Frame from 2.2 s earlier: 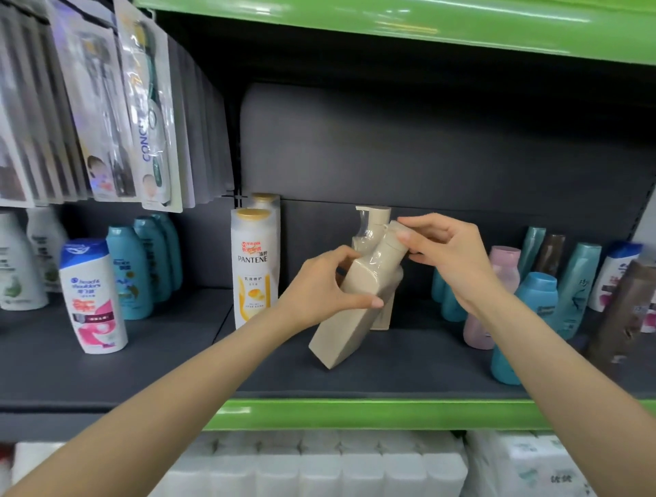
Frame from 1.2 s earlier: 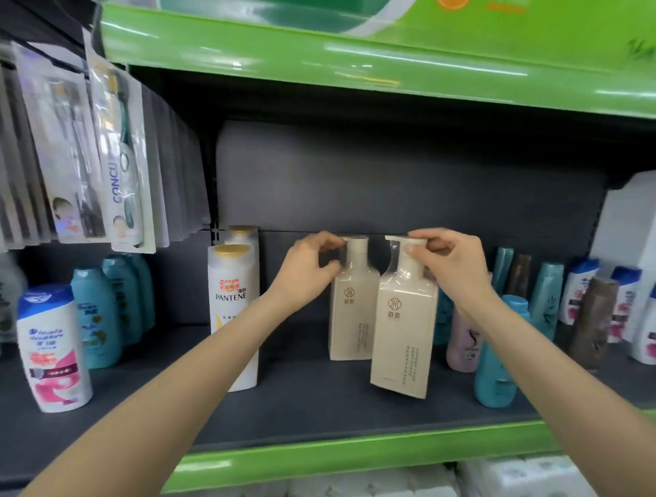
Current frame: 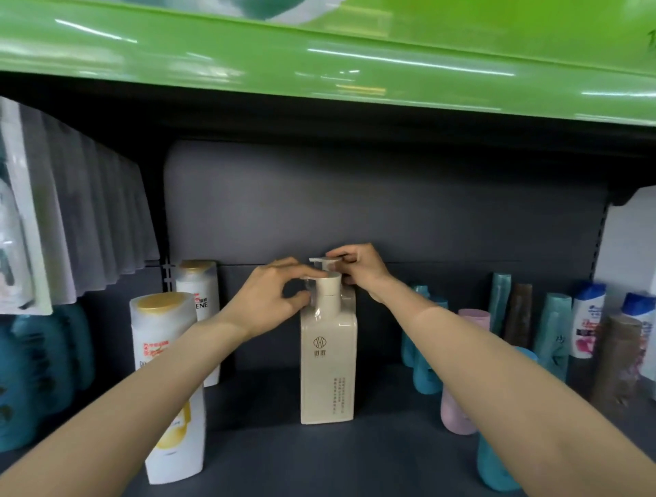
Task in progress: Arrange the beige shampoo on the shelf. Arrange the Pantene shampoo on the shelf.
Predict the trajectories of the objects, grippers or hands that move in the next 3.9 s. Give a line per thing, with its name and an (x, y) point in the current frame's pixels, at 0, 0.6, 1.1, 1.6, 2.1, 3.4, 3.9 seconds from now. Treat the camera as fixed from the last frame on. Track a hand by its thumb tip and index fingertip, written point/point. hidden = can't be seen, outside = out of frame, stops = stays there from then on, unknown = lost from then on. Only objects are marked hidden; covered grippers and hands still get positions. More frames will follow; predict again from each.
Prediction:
beige pump shampoo bottle: (345, 297) (342, 298) (317, 294) stops
white Pantene shampoo bottle: (170, 387) (170, 387) (170, 387) (170, 387) (164, 392) (122, 410) (99, 403)
left hand: (306, 291)/(329, 272) (313, 295)/(331, 272) (277, 287)/(284, 264) (137, 332)/(136, 291) (131, 389)/(142, 328) outside/(39, 419) outside
right hand: (331, 269)/(327, 258) (326, 270)/(321, 258) (321, 252)/(309, 248) (178, 322)/(171, 285) (136, 349)/(138, 303) (165, 365)/(188, 319) (188, 396)/(199, 353)

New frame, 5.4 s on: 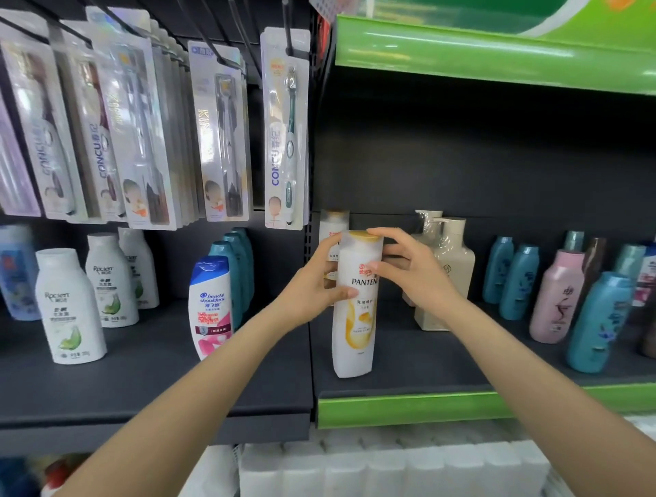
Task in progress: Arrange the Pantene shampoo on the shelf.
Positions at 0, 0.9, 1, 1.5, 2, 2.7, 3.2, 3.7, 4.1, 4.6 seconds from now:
white Pantene shampoo bottle: (357, 304) (359, 301) (359, 301) (362, 301) (363, 302) (367, 314) (380, 315) stops
white Pantene shampoo bottle: (331, 231) (331, 231) (331, 231) (339, 223) (371, 254) (469, 317) (602, 452) outside outside outside
left hand: (358, 292)/(347, 234) (341, 243)/(349, 219) (350, 223)/(356, 219) (361, 227)/(365, 229) (365, 226)/(366, 228) (405, 239)/(400, 225) outside/(550, 405) outside/(571, 452) outside/(508, 477) outside
right hand: (368, 265)/(365, 231) (381, 226)/(376, 213) (371, 221)/(367, 215) (341, 224)/(343, 207) (359, 230)/(365, 220) (458, 239)/(468, 221) (654, 320)/outside outside outside outside

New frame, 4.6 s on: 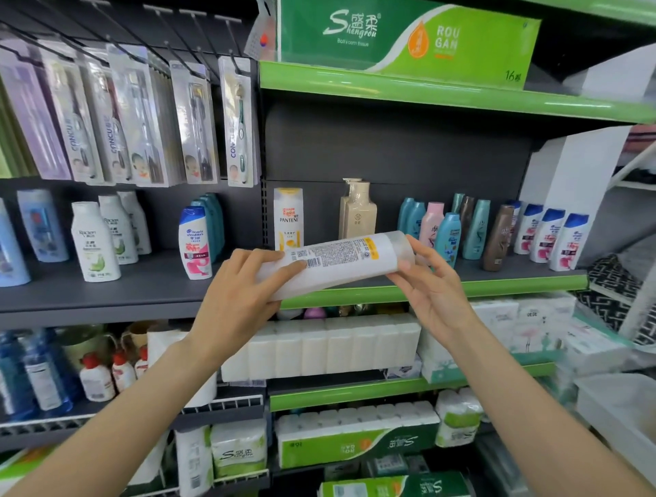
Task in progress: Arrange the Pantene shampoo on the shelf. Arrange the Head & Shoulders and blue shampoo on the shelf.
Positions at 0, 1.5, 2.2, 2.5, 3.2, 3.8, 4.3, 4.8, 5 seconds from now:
white Pantene shampoo bottle: (336, 263) (337, 222) (299, 221) (291, 218) stops
left hand: (272, 300)/(294, 256) (297, 214)/(296, 183) (292, 197)/(296, 185) (292, 198)/(295, 187) (293, 194)/(298, 186) (223, 192)/(226, 190) (162, 225)/(165, 211) (172, 236)/(181, 214) (178, 244)/(178, 216)
right hand: (399, 264)/(399, 241) (337, 194)/(339, 170) (295, 197)/(296, 179) (287, 195)/(286, 179) (296, 189)/(290, 179) (258, 173)/(248, 172) (201, 216)/(196, 197) (190, 219)/(191, 207) (186, 221)/(187, 210)

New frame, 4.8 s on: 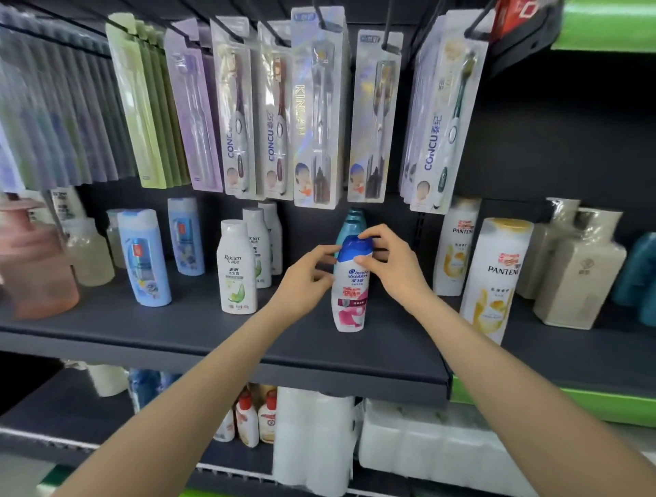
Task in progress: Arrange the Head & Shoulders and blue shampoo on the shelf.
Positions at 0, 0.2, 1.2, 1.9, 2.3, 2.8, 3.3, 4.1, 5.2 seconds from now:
Head & Shoulders bottle with blue cap: (352, 284) (350, 287) (340, 290) (351, 282) (354, 291) (347, 286) (345, 285) (346, 287) (344, 271)
teal blue shampoo bottle: (348, 230) (348, 230) (348, 230) (348, 230) (348, 230) (348, 230) (348, 230) (367, 259) (363, 288)
left hand: (330, 277)/(344, 248) (338, 290)/(341, 251) (308, 332)/(322, 284) (331, 316)/(335, 282) (344, 293)/(345, 254) (344, 279)/(343, 236) (338, 251)/(349, 223) (345, 281)/(351, 237) (340, 327)/(346, 294)
right hand: (356, 257)/(358, 239) (352, 260)/(355, 244) (387, 270)/(388, 253) (390, 270)/(392, 238) (357, 266)/(363, 234) (349, 258)/(357, 231) (376, 233)/(375, 218) (364, 241)/(369, 228) (398, 252)/(402, 241)

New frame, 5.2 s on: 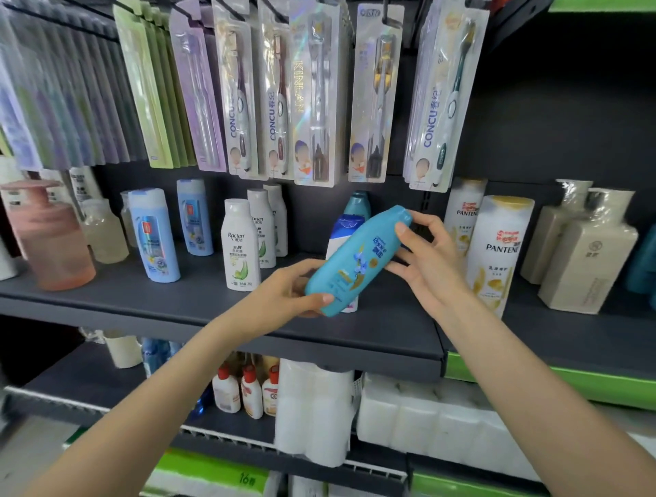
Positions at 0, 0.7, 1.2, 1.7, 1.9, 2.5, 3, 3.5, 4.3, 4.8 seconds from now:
Head & Shoulders bottle with blue cap: (343, 236) (343, 236) (343, 236) (343, 236) (343, 236) (345, 261) stops
teal blue shampoo bottle: (358, 261) (343, 278) (341, 264) (319, 269) (334, 271) (378, 242) (373, 232) (359, 224) stops
teal blue shampoo bottle: (357, 206) (357, 206) (357, 206) (357, 206) (357, 206) (357, 206) (357, 206) (357, 206) (367, 229) (395, 254)
left hand: (334, 298)/(342, 268) (293, 308)/(305, 264) (313, 290)/(313, 257) (311, 292)/(317, 278) (319, 278)/(322, 261) (340, 211)/(348, 213) stops
right hand: (394, 227)/(398, 217) (396, 269)/(391, 245) (396, 259)/(395, 232) (372, 246)/(383, 217) (376, 244)/(386, 213) (381, 231)/(382, 202) (364, 222)/(364, 196) (362, 219)/(366, 198) (364, 210)/(367, 201) (386, 219)/(388, 210)

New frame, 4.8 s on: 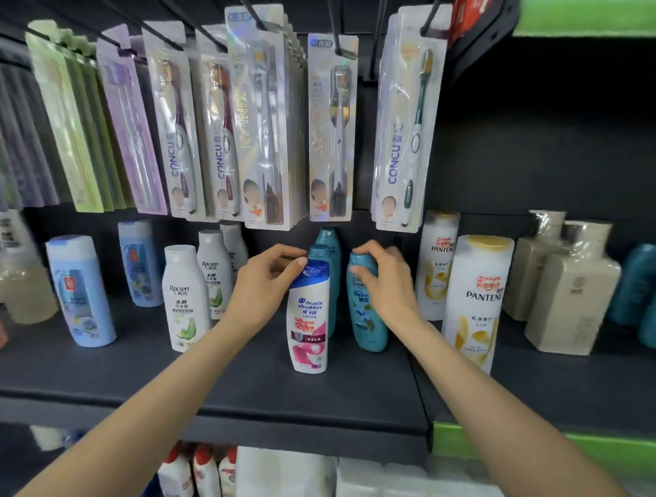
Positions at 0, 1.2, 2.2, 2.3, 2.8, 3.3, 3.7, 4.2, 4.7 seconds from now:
teal blue shampoo bottle: (326, 282) (326, 282) (326, 282) (326, 282) (326, 282) (326, 282) (326, 282) (328, 264) (330, 263)
teal blue shampoo bottle: (366, 302) (312, 336) (294, 323) (294, 322) (347, 307) (364, 297) (354, 286) (336, 274) (333, 269)
left hand: (301, 258)/(307, 255) (279, 382)/(283, 317) (243, 386)/(257, 330) (238, 374)/(259, 329) (264, 300)/(277, 299) (293, 245)/(300, 246) (317, 241)/(320, 253) (315, 241)/(322, 242) (314, 245)/(324, 242)
right hand: (353, 263)/(355, 252) (330, 297)/(353, 290) (344, 290)/(346, 260) (344, 289)/(345, 256) (354, 267)/(369, 230) (350, 272)/(357, 241) (349, 266)/(354, 232) (332, 256)/(330, 230) (328, 254)/(327, 228)

